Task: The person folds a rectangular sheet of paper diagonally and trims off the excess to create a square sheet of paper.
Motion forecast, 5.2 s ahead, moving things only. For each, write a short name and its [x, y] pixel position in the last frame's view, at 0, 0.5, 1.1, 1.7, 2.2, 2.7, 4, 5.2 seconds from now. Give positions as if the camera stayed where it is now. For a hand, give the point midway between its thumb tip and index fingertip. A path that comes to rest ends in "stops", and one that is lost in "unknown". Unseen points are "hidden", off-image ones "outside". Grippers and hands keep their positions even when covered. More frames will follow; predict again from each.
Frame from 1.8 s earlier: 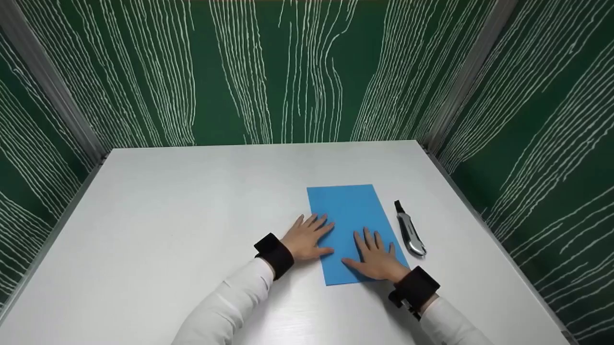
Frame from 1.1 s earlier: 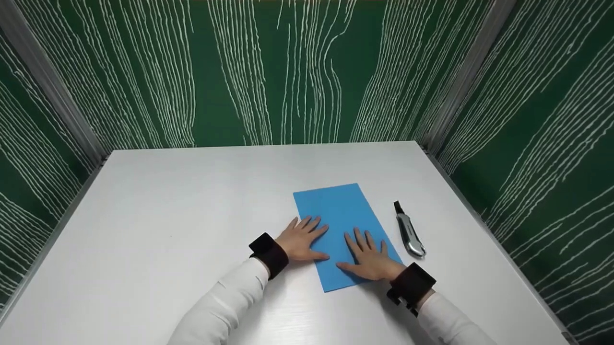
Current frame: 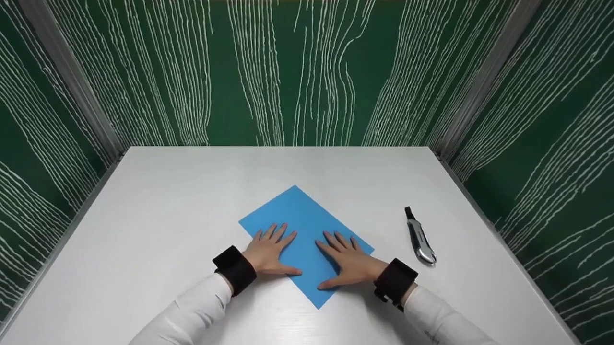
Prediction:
blue sheet of paper: [305, 241] [299, 240] [300, 241] [299, 241] [299, 240] [299, 240] [295, 227] [296, 222]

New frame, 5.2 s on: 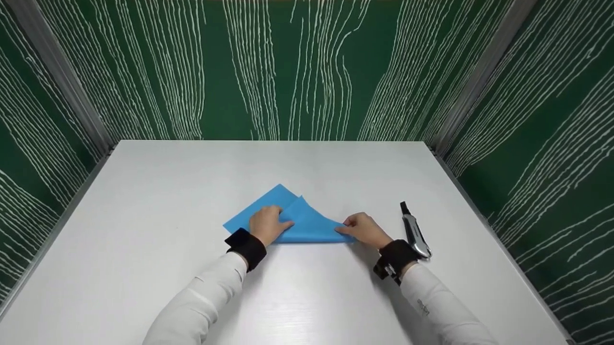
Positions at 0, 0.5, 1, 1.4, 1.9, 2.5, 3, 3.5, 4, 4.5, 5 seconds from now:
left hand: [301, 219] [306, 215] [310, 219] [310, 219] [310, 220] [309, 219] [309, 217] [310, 218] [314, 229] [314, 240] [314, 246]
right hand: [352, 230] [352, 229] [347, 226] [319, 240] stops

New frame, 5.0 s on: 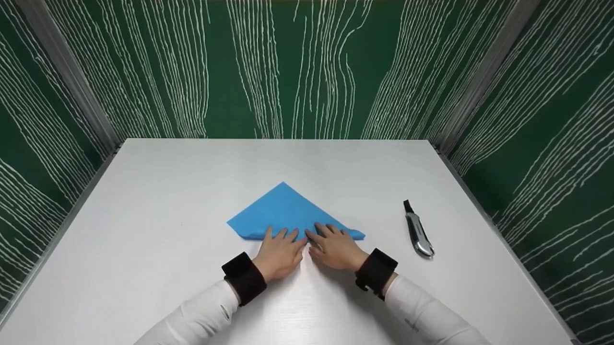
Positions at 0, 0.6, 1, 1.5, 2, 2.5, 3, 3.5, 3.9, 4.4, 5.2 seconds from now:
right hand: [321, 238] [324, 247] [335, 247] [353, 246] [369, 247] [376, 247] [379, 248] [361, 244] [331, 249] [326, 247] [325, 249]

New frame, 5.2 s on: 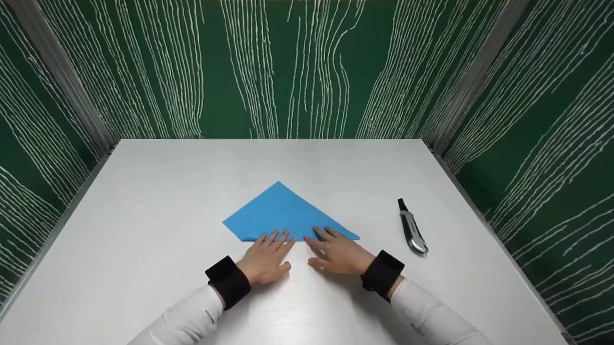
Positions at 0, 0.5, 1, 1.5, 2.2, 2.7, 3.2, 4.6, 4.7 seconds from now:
blue sheet of paper: [284, 216] [284, 217] [283, 217] [284, 217] [284, 216] [286, 209] [291, 202] [298, 203] [298, 203]
left hand: [304, 249] [287, 251] [263, 251] [257, 251] [286, 246] [302, 241] [306, 233] [283, 208] [283, 208]
right hand: [321, 247] [320, 247] [321, 246] [321, 246] [321, 244] [316, 238] [310, 236] [320, 244] [321, 245]

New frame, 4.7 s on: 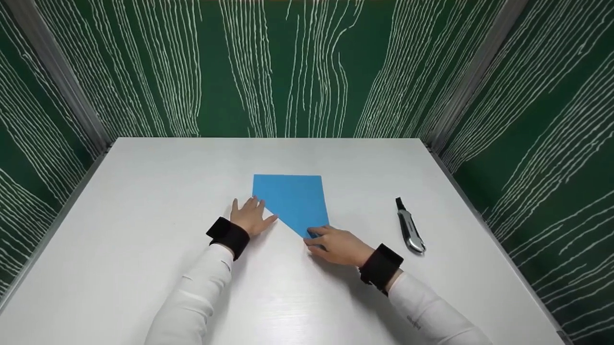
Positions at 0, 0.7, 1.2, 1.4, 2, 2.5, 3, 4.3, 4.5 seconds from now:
left hand: [281, 207] [282, 208] [283, 208] [283, 208] [283, 209] [283, 210] [283, 207] [264, 201] [262, 199]
right hand: [320, 244] [344, 260] [349, 264] [349, 263] [336, 241] [321, 221] [318, 219] [310, 231] [310, 233]

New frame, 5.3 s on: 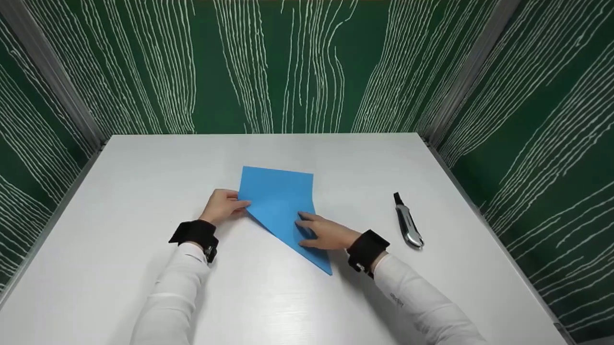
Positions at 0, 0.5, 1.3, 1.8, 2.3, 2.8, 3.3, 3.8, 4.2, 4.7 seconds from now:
blue sheet of paper: [284, 205] [287, 204] [300, 205] [300, 205] [300, 207] [300, 212] [304, 229] stops
left hand: [258, 197] [260, 201] [271, 200] [272, 200] [269, 205] [268, 205] [266, 204] [266, 203] [266, 199] [273, 204]
right hand: [310, 230] [327, 209] [343, 202] [335, 200] [335, 200] [341, 203] [340, 202] [338, 202] [333, 203] [332, 202]

